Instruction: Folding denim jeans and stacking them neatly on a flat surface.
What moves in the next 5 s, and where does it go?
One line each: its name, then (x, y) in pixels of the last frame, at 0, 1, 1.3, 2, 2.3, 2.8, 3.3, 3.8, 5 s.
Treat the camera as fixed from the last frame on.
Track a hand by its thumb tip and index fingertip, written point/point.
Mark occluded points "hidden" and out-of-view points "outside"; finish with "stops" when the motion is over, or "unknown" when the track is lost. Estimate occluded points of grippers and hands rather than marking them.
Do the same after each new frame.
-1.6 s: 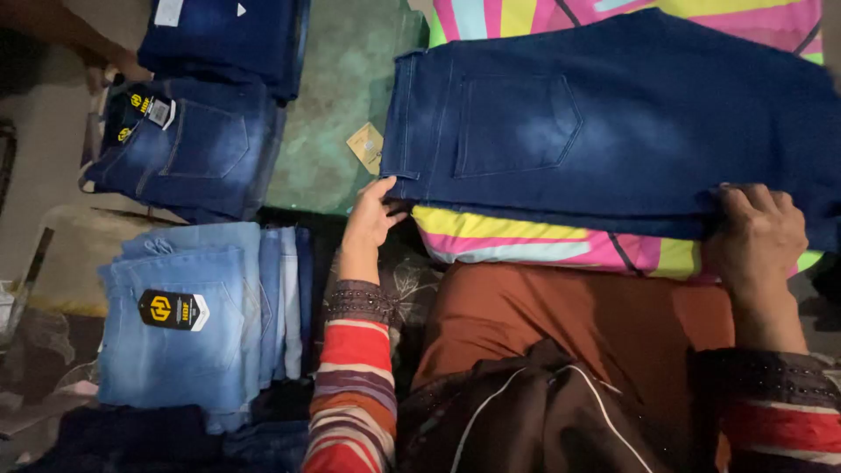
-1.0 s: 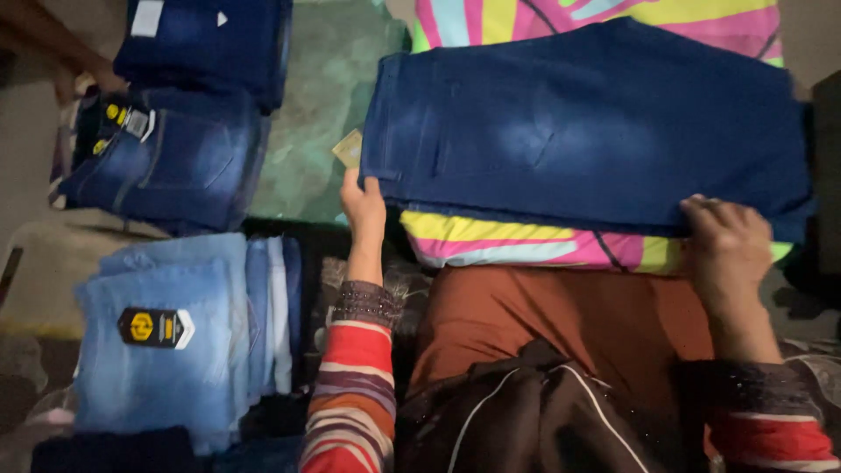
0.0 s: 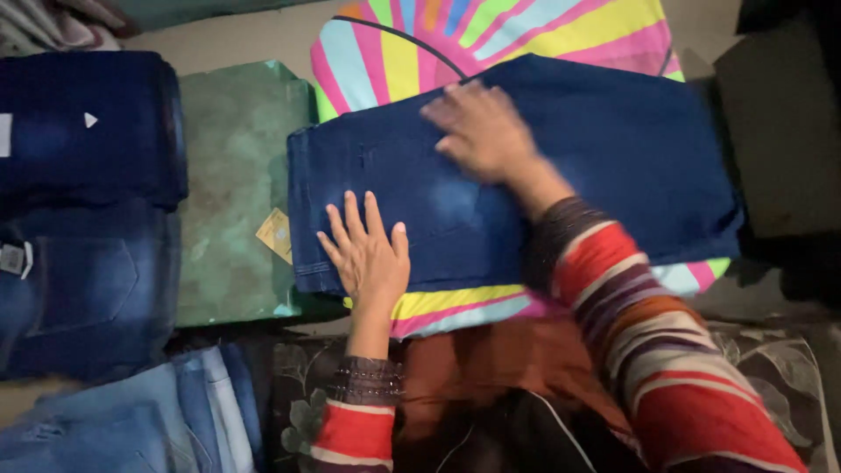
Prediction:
dark blue denim jeans: (519, 187) (516, 183) (527, 175) (514, 188) (518, 188) (515, 187) (533, 174) (502, 110) (480, 195)
left hand: (399, 229)/(366, 198) (411, 226)/(377, 194) (395, 229)/(356, 198) (401, 230)/(372, 201) (406, 241)/(380, 210) (468, 280)/(459, 237) (451, 221)/(454, 219) (330, 124)/(314, 106) (394, 283)/(411, 247)
right hand: (441, 146)/(431, 106) (516, 70)/(528, 42) (360, 189)/(349, 151) (551, 147)/(586, 108) (475, 251)/(472, 208) (529, 285)/(528, 228) (671, 264)/(654, 207) (713, 83)/(715, 70) (726, 240)/(732, 229)

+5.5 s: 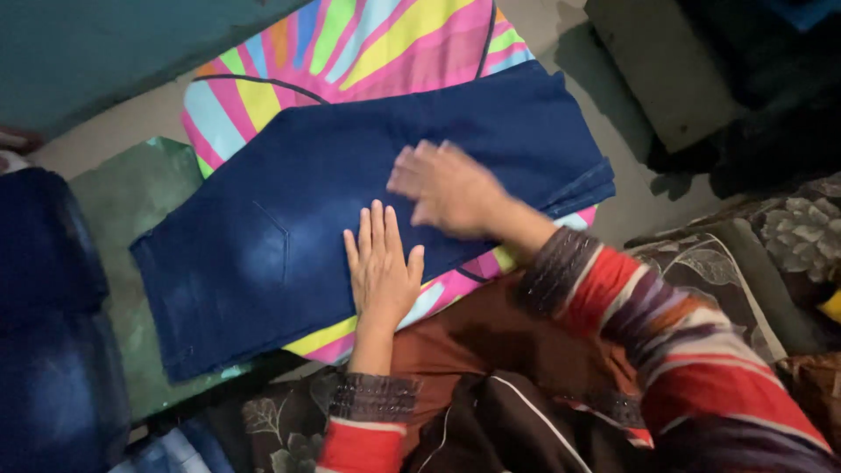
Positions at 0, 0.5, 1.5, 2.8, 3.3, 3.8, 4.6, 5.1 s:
dark blue denim jeans: (371, 200) (367, 194) (382, 194) (262, 241) (340, 206) (346, 225) (355, 221) (361, 215)
left hand: (418, 250)/(389, 210) (425, 246)/(393, 204) (470, 222)/(479, 184) (239, 290)/(228, 280) (250, 302)/(240, 286) (257, 322)/(250, 290) (258, 332)/(238, 294) (262, 337)/(235, 301)
right hand: (418, 220)/(395, 175) (509, 82)/(510, 67) (532, 205)/(528, 193) unknown

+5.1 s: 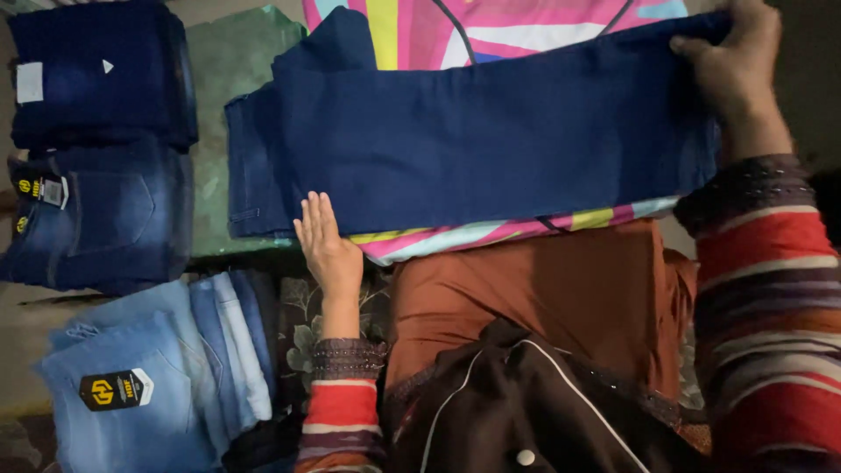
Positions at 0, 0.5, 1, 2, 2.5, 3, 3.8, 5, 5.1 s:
dark blue denim jeans: (467, 145) (474, 162) (465, 147) (487, 146) (473, 159) (460, 156) (464, 145) (452, 141) (455, 139)
left hand: (335, 238)/(323, 196) (376, 225)/(355, 198) (446, 194)/(418, 164) (401, 179)/(377, 138) (401, 137)/(378, 105) (389, 152)/(377, 134) (408, 158)/(390, 120) stops
right hand: (682, 42)/(699, 18) (656, 62)/(657, 73) (599, 136)/(603, 106) (412, 126)/(417, 79) (463, 130)/(460, 89) (495, 147)/(516, 101) (604, 61)/(637, 20) (688, 53)/(701, 44) (694, 48)/(705, 42)

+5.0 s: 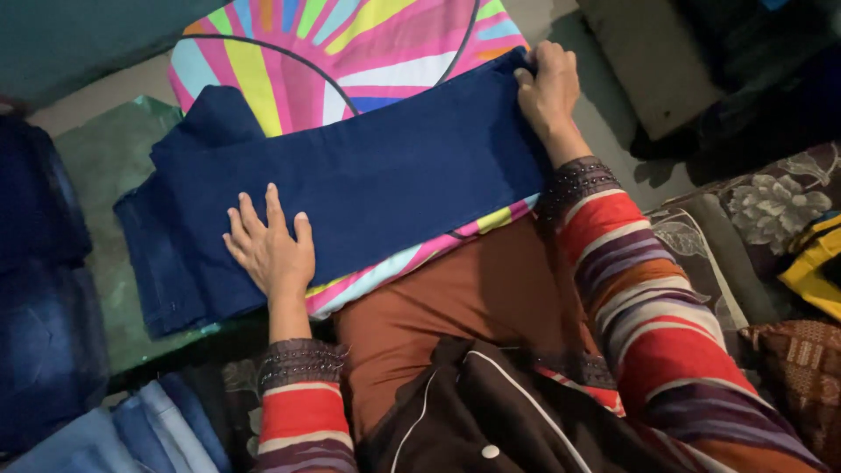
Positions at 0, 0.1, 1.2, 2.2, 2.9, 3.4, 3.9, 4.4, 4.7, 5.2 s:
left hand: (302, 220)/(271, 189) (302, 220)/(272, 189) (296, 221)/(257, 195) stops
right hand: (524, 73)/(530, 64) (527, 68)/(533, 62) (517, 61)/(525, 46) (435, 187)/(442, 142) (312, 197)/(298, 159) (459, 116)/(466, 77) (426, 192)/(432, 146) (311, 237)/(295, 194) (392, 139)/(393, 106) (500, 152)/(512, 117)

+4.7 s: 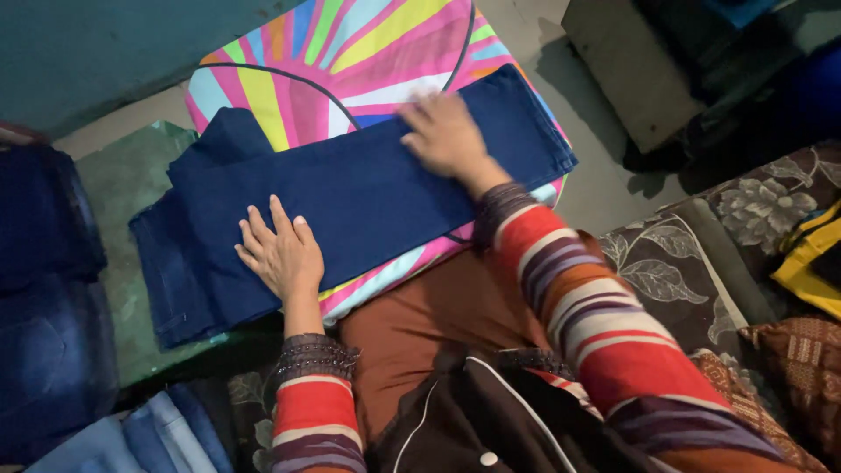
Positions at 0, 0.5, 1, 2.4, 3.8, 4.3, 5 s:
dark blue denim jeans: (346, 200) (337, 205) (342, 201) (303, 216) (304, 218) (304, 217) (316, 217)
right hand: (398, 140)/(398, 108) (503, 149)/(514, 115) (525, 127)/(555, 116) (391, 217)/(389, 205) (381, 231)/(368, 185) (406, 187)/(408, 146) (429, 167)/(436, 154)

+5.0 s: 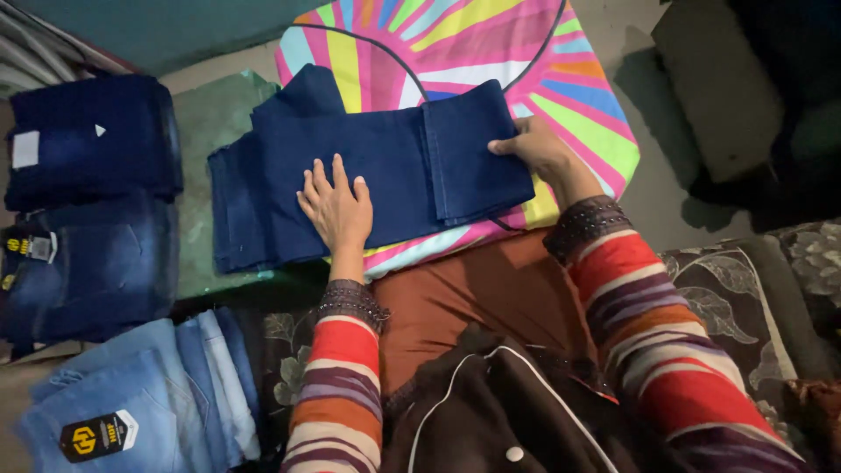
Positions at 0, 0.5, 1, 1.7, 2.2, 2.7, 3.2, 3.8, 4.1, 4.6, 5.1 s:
dark blue denim jeans: (371, 173) (441, 145) (394, 151) (381, 148) (383, 150) (375, 153) (386, 149) (436, 138) (428, 134) (424, 141) (396, 148)
left hand: (358, 182)/(335, 160) (398, 179)/(379, 155) (412, 185)/(394, 155) (408, 186)/(392, 156) (406, 187)/(390, 158) (404, 188)/(387, 159) (403, 184)/(388, 165) (394, 205)/(384, 177) (464, 164)/(450, 129) (462, 132)/(448, 93) (406, 172)/(387, 142)
right hand: (490, 146)/(497, 136) (640, 84)/(643, 51) (498, 106)/(505, 88) (470, 133)/(468, 90) (454, 179)/(460, 131) (507, 121)/(524, 78) (525, 125)/(539, 117) (624, 103)/(636, 81) (620, 102)/(630, 80) (627, 108)/(648, 90) (560, 93)/(572, 66)

